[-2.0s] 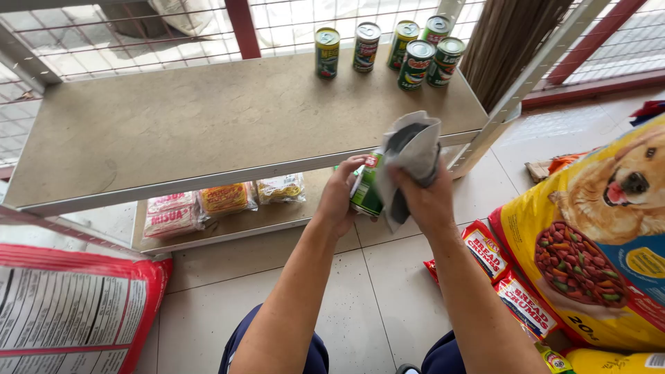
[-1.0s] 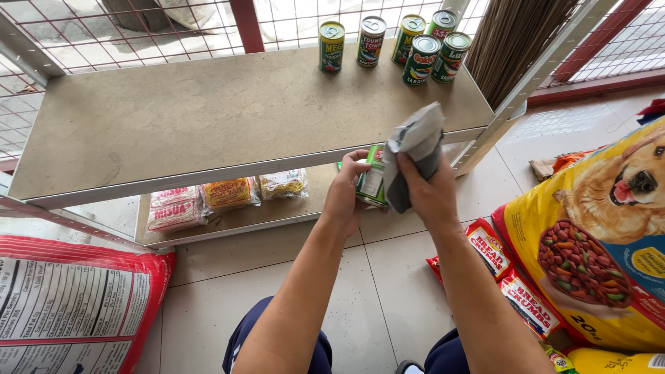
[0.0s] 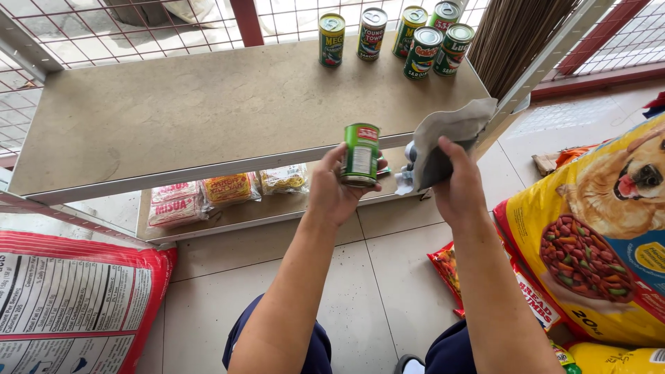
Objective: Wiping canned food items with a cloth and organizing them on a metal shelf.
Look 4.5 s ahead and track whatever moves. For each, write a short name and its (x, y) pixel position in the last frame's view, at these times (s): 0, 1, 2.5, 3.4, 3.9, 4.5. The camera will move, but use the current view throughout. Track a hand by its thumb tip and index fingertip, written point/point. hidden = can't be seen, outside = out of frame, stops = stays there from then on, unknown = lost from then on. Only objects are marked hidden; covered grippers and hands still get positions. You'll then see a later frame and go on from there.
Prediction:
green 555 sardine can: (361, 155) (374, 165) (378, 180) (380, 172) (377, 175) (369, 168)
gray and white cloth: (445, 143) (391, 168) (412, 155) (401, 158) (417, 158) (397, 157)
left hand: (339, 142)/(364, 145) (361, 150)/(381, 155) (371, 151)/(381, 151) (368, 153)/(374, 143) (355, 148)/(378, 143) (336, 137)/(371, 145)
right hand: (446, 138)/(445, 131) (362, 191)/(405, 124) (393, 160)/(408, 144) (378, 189)/(398, 144) (397, 150)/(414, 145) (377, 191)/(413, 126)

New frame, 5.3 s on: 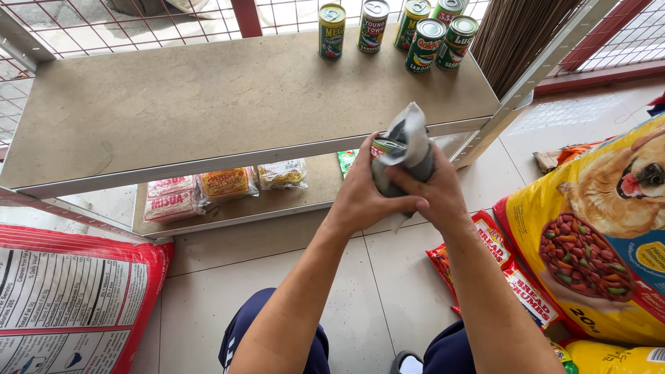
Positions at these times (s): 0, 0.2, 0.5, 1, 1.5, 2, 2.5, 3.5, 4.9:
green 555 sardine can: (387, 161) (381, 165) (371, 168) (372, 180) (382, 173) (375, 167) (387, 173) (381, 177) (387, 171)
gray and white cloth: (406, 154) (431, 150) (424, 148) (396, 168) (423, 154) (403, 152) (422, 149) (405, 156) (427, 152)
left hand: (434, 207)/(386, 125) (415, 182)/(381, 131) (328, 133)/(377, 152) (352, 133)/(389, 165) (398, 169)/(385, 160) (394, 194)/(390, 143) (407, 202)/(403, 148) (401, 201)/(399, 156) (398, 198)/(394, 148)
right hand: (373, 172)/(395, 153) (438, 133)/(427, 147) (406, 162)/(425, 130) (369, 185)/(388, 145) (413, 141)/(417, 150) (386, 170)/(401, 159) (417, 140)/(416, 148) (399, 152)/(401, 149) (433, 140)/(429, 138)

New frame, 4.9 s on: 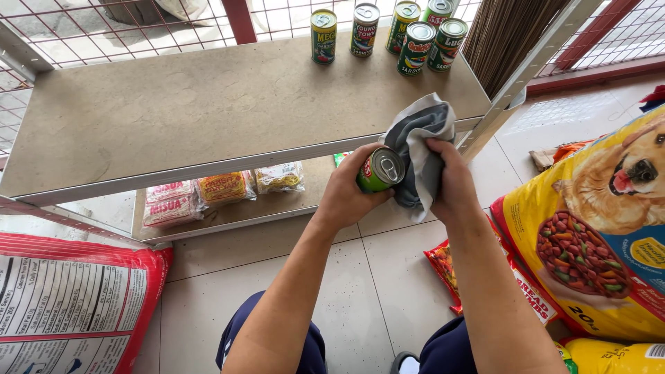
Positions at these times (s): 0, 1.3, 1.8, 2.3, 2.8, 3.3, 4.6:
green 555 sardine can: (380, 170) (376, 166) (382, 176) (385, 171) (372, 181) (372, 187) (379, 180)
gray and white cloth: (420, 151) (416, 157) (412, 160) (423, 147) (400, 172) (394, 167) (410, 166)
left hand: (393, 197)/(387, 147) (392, 192)/(387, 144) (393, 200)/(394, 150) (395, 201)/(394, 150) (391, 205)/(397, 153) (393, 210)/(398, 167) (384, 205)/(394, 161)
right hand: (426, 138)/(422, 137) (417, 162)/(418, 153) (409, 165)/(410, 154) (411, 141)/(419, 140) (385, 182)/(392, 152) (383, 176)/(389, 153) (394, 170)/(406, 142)

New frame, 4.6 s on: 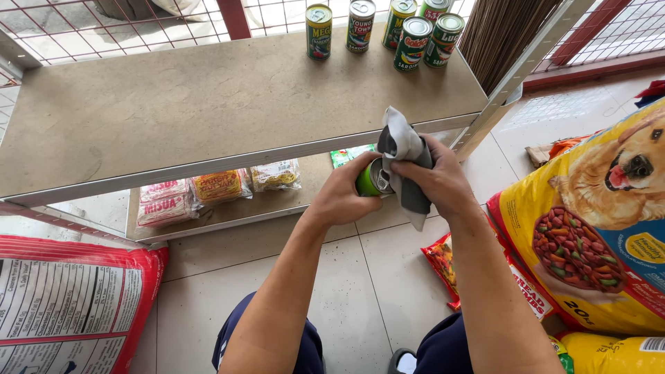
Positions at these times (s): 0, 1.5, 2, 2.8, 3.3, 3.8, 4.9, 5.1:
green 555 sardine can: (374, 179) (370, 183) (362, 167) (373, 191) (369, 173) (367, 178) (366, 164) (362, 166)
gray and white cloth: (405, 164) (392, 166) (409, 153) (401, 177) (417, 157) (401, 168) (428, 156) (394, 168)
left hand: (380, 204)/(390, 159) (376, 206)/(381, 164) (365, 192)/(368, 151) (376, 217)/(389, 174) (371, 199)/(380, 157) (375, 202)/(384, 155) (370, 191)/(374, 143) (374, 189)/(373, 140)
right hand: (390, 169)/(401, 141) (380, 167)/(390, 157) (411, 161)/(410, 144) (400, 188)/(389, 149) (424, 154)/(425, 144) (395, 179)/(397, 158) (461, 140)/(437, 135) (388, 175)/(389, 149)

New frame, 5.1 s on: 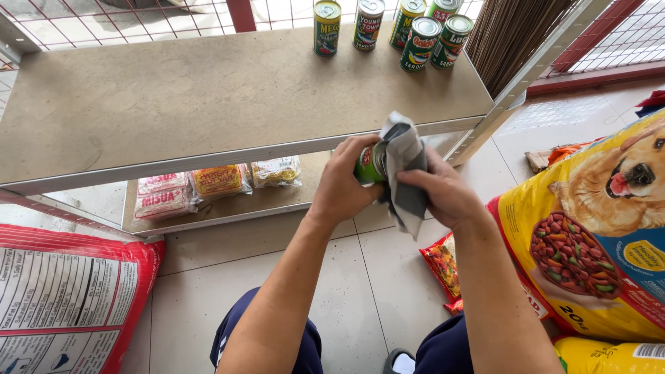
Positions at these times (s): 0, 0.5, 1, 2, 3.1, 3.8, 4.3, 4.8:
green 555 sardine can: (371, 165) (377, 170) (373, 161) (381, 170) (378, 178) (377, 167) stops
gray and white cloth: (403, 168) (408, 151) (412, 156) (409, 156) (402, 166) (416, 162) (399, 171) (403, 161)
left hand: (382, 188)/(384, 139) (385, 194)/(388, 146) (382, 186)/(380, 137) (386, 193)/(395, 147) (378, 203)/(388, 160) (379, 193)/(385, 145) (383, 192)/(389, 143) (386, 194)/(391, 144)
right hand: (397, 175)/(399, 148) (397, 158)/(405, 138) (419, 158)/(412, 142) (399, 150)/(407, 146) (399, 179)/(396, 141) (415, 163)/(420, 153) (380, 173)/(388, 156) (391, 153)/(402, 141)

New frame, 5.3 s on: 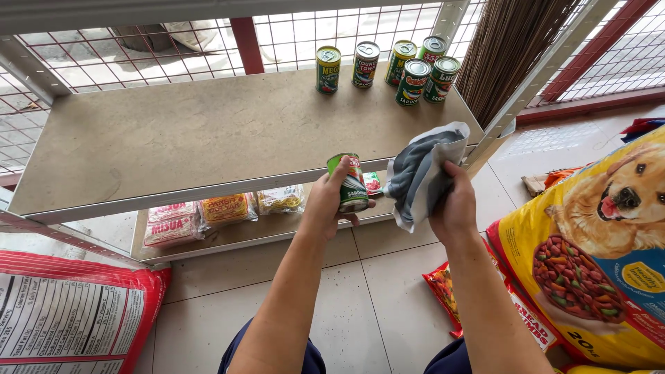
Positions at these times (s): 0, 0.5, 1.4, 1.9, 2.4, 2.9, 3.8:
green 555 sardine can: (348, 183) (354, 193) (357, 187) (362, 194) stops
gray and white cloth: (424, 172) (376, 193) (409, 180) (382, 192) (383, 195) (408, 183) (384, 193)
left hand: (343, 155)/(351, 175) (343, 170)/(358, 183) (342, 161)/(357, 181) (356, 176)/(360, 192) (363, 172)/(357, 191) (351, 163)/(362, 185) (361, 174)/(358, 186)
right hand: (448, 158)/(439, 154) (368, 199)/(381, 164) (414, 181)/(414, 161) (364, 204)/(386, 163) (366, 211)/(379, 166) (416, 173)/(414, 173) (379, 188)/(382, 176)

